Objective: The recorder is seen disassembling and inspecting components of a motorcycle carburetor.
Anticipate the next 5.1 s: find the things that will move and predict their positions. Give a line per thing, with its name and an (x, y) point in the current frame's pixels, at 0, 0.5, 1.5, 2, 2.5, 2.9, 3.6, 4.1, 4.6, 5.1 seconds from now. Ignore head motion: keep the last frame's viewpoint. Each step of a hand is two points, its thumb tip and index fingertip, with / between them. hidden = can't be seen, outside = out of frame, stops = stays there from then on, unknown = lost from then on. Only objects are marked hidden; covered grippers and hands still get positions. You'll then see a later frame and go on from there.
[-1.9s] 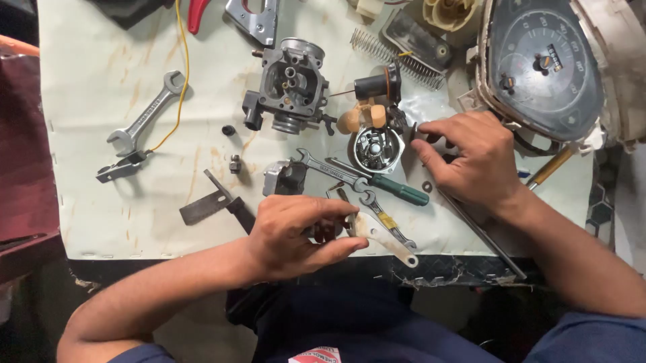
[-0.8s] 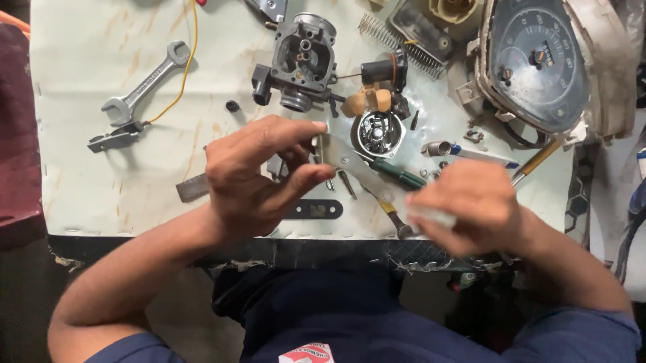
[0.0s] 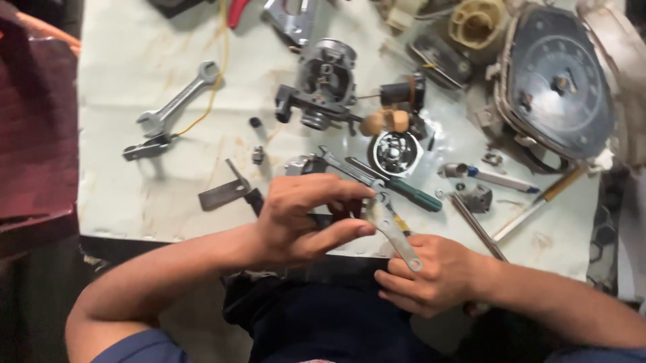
bent metal lever bracket: (393, 232) (407, 256) (276, 236) (255, 270) (257, 281) (260, 284) (254, 289) (271, 260) stops
black-handled screwdriver: (251, 194) (251, 194) (251, 194) (315, 229) (283, 264) (273, 262) (272, 269) (315, 259) (311, 257) (306, 251)
left hand: (367, 227)/(369, 197) (379, 236)/(388, 232) (249, 230)/(262, 203) (227, 259)/(255, 240) (230, 278)/(249, 251) (233, 280)/(249, 254) (228, 280)/(245, 257) (285, 267)/(262, 253) stops
right hand: (386, 295)/(385, 278) (384, 274)/(367, 259) (295, 274)/(298, 251) (357, 245)/(351, 224) (321, 280)/(332, 253) (317, 282)/(325, 255) (315, 292)/(320, 264) (355, 267)/(369, 246) (347, 271)/(355, 249) (344, 265)/(350, 245)

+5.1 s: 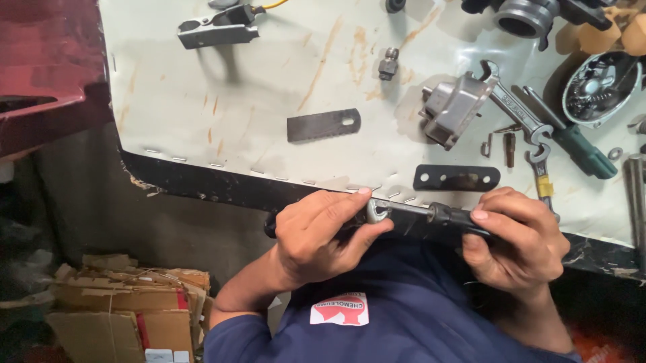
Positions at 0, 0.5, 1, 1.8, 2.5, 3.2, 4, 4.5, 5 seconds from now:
bent metal lever bracket: (376, 211) (375, 213) (375, 215) (374, 217) (373, 217) (357, 203) (356, 186) (354, 204) (351, 201)
black-handled screwdriver: (444, 216) (444, 216) (442, 212) (442, 219) (443, 223) (460, 215) (428, 216) (466, 218) (455, 210)
left hand: (388, 221)/(364, 193) (386, 221)/(367, 192) (385, 222)/(368, 193) (385, 224)/(367, 197) (386, 228)/(364, 198) (375, 203)/(360, 186) (367, 195)/(363, 169) (330, 201)/(360, 171) (341, 212)/(352, 178)
right hand: (465, 231)/(482, 208) (467, 229)/(480, 208) (463, 228)/(478, 206) (463, 231)/(476, 207) (470, 232)/(477, 209) (485, 226)/(497, 202) (441, 229)/(457, 213) (480, 242)/(501, 219) (468, 224)/(485, 210)

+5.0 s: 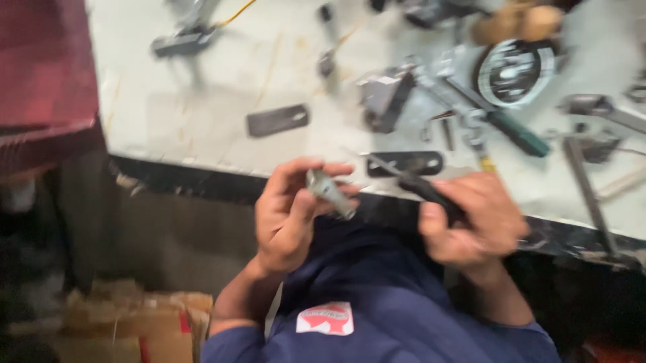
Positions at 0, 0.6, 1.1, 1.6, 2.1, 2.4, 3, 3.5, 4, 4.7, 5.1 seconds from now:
bent metal lever bracket: (329, 193) (334, 196) (357, 192) (604, 125) (613, 30) (596, 52) stops
black-handled screwdriver: (416, 185) (369, 162) (373, 134) (373, 134) (373, 134) (353, 151) (315, 136) (315, 150) stops
left hand: (309, 194)/(320, 165) (345, 218)/(348, 176) (337, 206)/(344, 169) (410, 207)/(413, 187) (426, 194)/(431, 161) (419, 179)/(411, 162) (415, 160)/(421, 156) (448, 62)/(455, 62) (452, 56)/(453, 55) (518, 124)/(507, 115) (526, 160)/(504, 161)
right hand: (431, 197)/(443, 181) (403, 199)/(408, 170) (394, 210)/(413, 196) (611, 147)/(635, 138) (632, 57)/outside (634, 60)/outside outside outside outside outside (589, 171)/(618, 131)

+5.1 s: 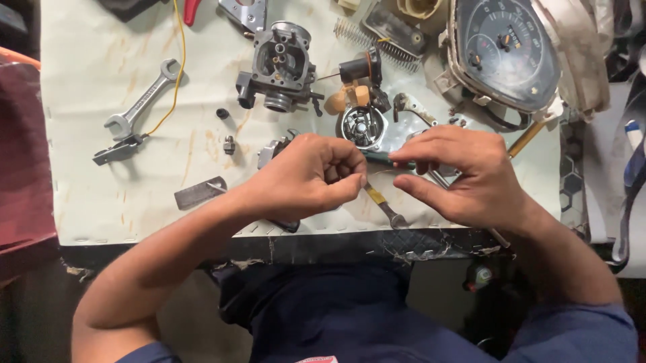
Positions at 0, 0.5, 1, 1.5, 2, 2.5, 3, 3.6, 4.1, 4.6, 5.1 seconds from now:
left hand: (361, 183)/(356, 187) (326, 186)/(322, 178) (347, 192)/(351, 181) (351, 193)/(348, 183) (346, 203)/(346, 194) (341, 202)/(339, 195) (324, 170)/(322, 166) (314, 157)/(316, 153) (270, 122)/(308, 131) (316, 170)/(309, 154) (338, 208)/(313, 203)
right hand: (398, 181)/(395, 155) (384, 170)/(388, 163) (371, 203)/(372, 200) (369, 201)/(370, 198) (366, 205)/(368, 200) (376, 200)/(379, 197) (386, 194)/(388, 193) (385, 191)/(388, 191) (381, 192)/(382, 189) stops

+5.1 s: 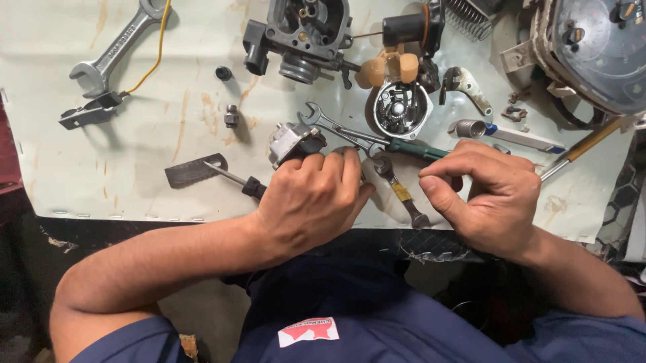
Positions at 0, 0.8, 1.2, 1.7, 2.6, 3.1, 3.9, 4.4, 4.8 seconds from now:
brass jet tube: hidden (392, 221) (388, 192) (386, 186) (384, 187) (387, 188) (395, 199) stops
left hand: (367, 187)/(337, 178) (389, 247)/(387, 206) (373, 188)/(393, 189) (372, 184)/(394, 181) (374, 184)/(393, 179) (375, 186)/(393, 180) (386, 213)/(391, 181) (388, 215)/(394, 183) (389, 216)/(396, 187)
right hand: (423, 178)/(427, 171) (444, 200)/(446, 191) (426, 219)/(443, 217) (420, 197)/(434, 191) (414, 198)/(429, 190) (413, 197)/(429, 190) (416, 200)/(429, 196) (413, 209)/(426, 204) (411, 216)/(421, 209)

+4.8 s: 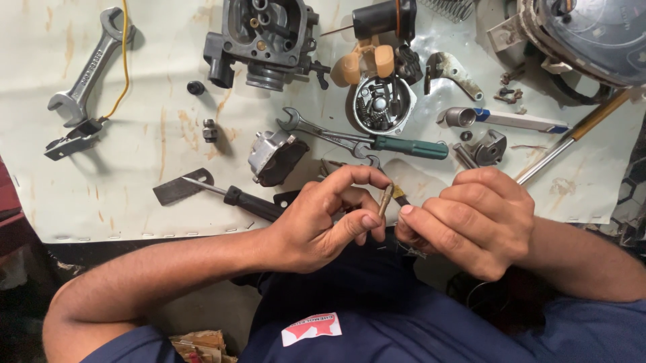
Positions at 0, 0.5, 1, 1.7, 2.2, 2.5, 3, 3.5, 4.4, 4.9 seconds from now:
brass jet tube: (386, 201) (388, 206) (389, 209) (385, 212) (382, 211) (380, 215) (375, 208) (378, 204) stops
left hand: (376, 215)/(385, 182) (379, 224)/(386, 182) (383, 233)/(385, 183) (383, 244)/(383, 186) (383, 248)/(377, 187) (383, 250)/(376, 190) (381, 244)/(366, 184) (375, 238)/(375, 180) (368, 215)/(386, 187) (372, 215)/(385, 186)
right hand: (398, 214)/(408, 207) (394, 218)/(404, 205) (392, 219)/(402, 204) (393, 226)/(398, 206) (396, 226)/(390, 207) (392, 227)/(391, 207) (396, 221)/(403, 204) (399, 225)/(413, 210) (407, 209)/(415, 196) (405, 209)/(416, 198)

